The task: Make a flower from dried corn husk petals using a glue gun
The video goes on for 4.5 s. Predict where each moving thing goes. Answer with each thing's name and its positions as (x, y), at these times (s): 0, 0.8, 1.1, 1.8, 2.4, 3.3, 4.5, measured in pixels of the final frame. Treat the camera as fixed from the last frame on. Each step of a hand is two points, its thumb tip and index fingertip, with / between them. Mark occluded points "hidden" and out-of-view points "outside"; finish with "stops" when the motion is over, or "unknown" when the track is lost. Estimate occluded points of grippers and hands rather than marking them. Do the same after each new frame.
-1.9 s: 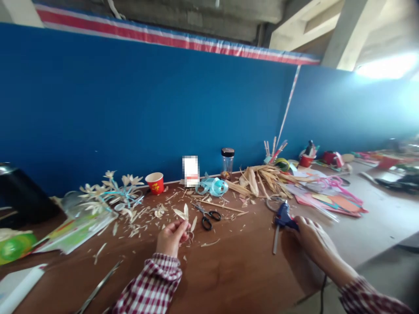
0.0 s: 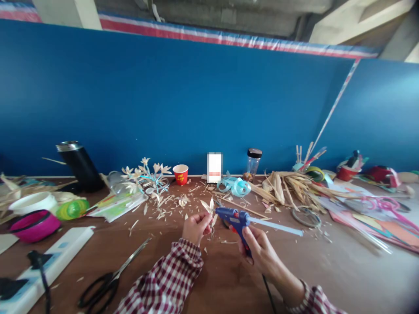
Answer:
blue hot glue gun: (240, 224) (237, 223) (237, 223) (238, 222) (237, 221) (243, 221) (325, 241)
right hand: (242, 226)/(234, 236) (240, 225)/(234, 235) (240, 224)/(235, 236) (239, 225)/(237, 238) (239, 225)/(237, 239) (245, 229)/(242, 223) (219, 215)/(216, 217)

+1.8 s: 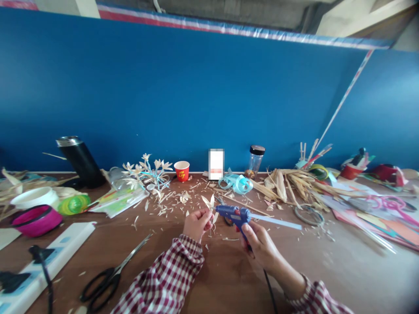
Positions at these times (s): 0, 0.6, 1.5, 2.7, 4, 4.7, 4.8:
blue hot glue gun: (240, 220) (240, 219) (245, 219) (329, 240) stops
single corn husk petal: (215, 217) (215, 217) (215, 217) (216, 214) (219, 214) (221, 210) (222, 209)
right hand: (241, 223)/(239, 235) (242, 222)/(239, 236) (248, 227)/(244, 220) (221, 212)/(218, 214) (222, 212)/(223, 212) (221, 209)/(221, 215) (220, 210)/(221, 216)

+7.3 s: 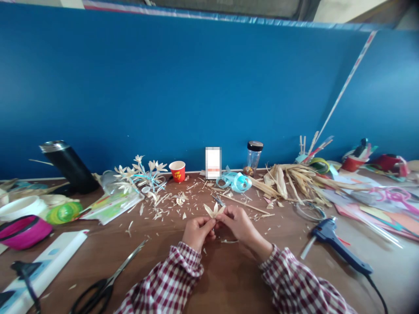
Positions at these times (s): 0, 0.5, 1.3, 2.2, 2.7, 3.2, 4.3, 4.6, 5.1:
left hand: (218, 218)/(217, 225) (218, 218)/(217, 225) (216, 216)/(216, 223) (215, 215)/(214, 218) (216, 216)/(213, 217) (214, 217)/(213, 221) (215, 216)/(213, 219) (214, 216)/(213, 218) (215, 214)/(213, 215)

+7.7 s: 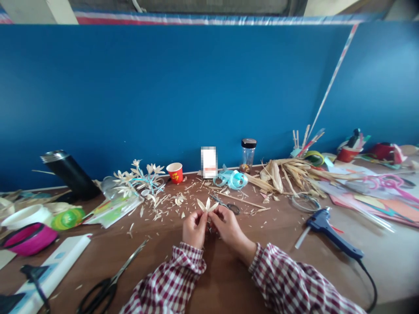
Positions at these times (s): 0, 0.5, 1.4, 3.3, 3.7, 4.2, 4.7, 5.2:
blue hot glue gun: (327, 228) (327, 228) (327, 228) (327, 228) (327, 228) (332, 232) (331, 230) (335, 234)
partly made corn husk flower: (206, 208) (204, 207) (195, 203) (197, 203) (194, 202) stops
single corn husk petal: (213, 207) (213, 205) (203, 203) (204, 204) (201, 202) stops
left hand: (210, 212)/(209, 216) (208, 211)/(206, 213) (200, 207)/(201, 213) (201, 210)/(199, 210) (197, 210)/(197, 210) (201, 211)/(197, 211) (197, 211)/(195, 211) (196, 210)/(195, 210)
right hand: (210, 212)/(211, 218) (211, 211)/(211, 215) (227, 198)/(225, 201) outside (355, 243)/(347, 237) (352, 254)/(342, 244) (336, 241)/(328, 232) (260, 234)/(259, 229)

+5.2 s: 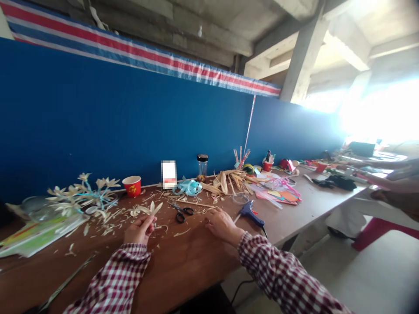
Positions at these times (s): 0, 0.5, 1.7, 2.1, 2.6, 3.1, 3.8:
partly made corn husk flower: (149, 209) (155, 213) (163, 216) stops
single corn husk petal: (158, 208) (163, 212) (171, 216) stops
left hand: (154, 216)/(152, 216) (159, 220)/(157, 221) (167, 222)/(164, 224) stops
right hand: (207, 225)/(206, 222) (165, 217)/(161, 218) (165, 220)/(168, 226) stops

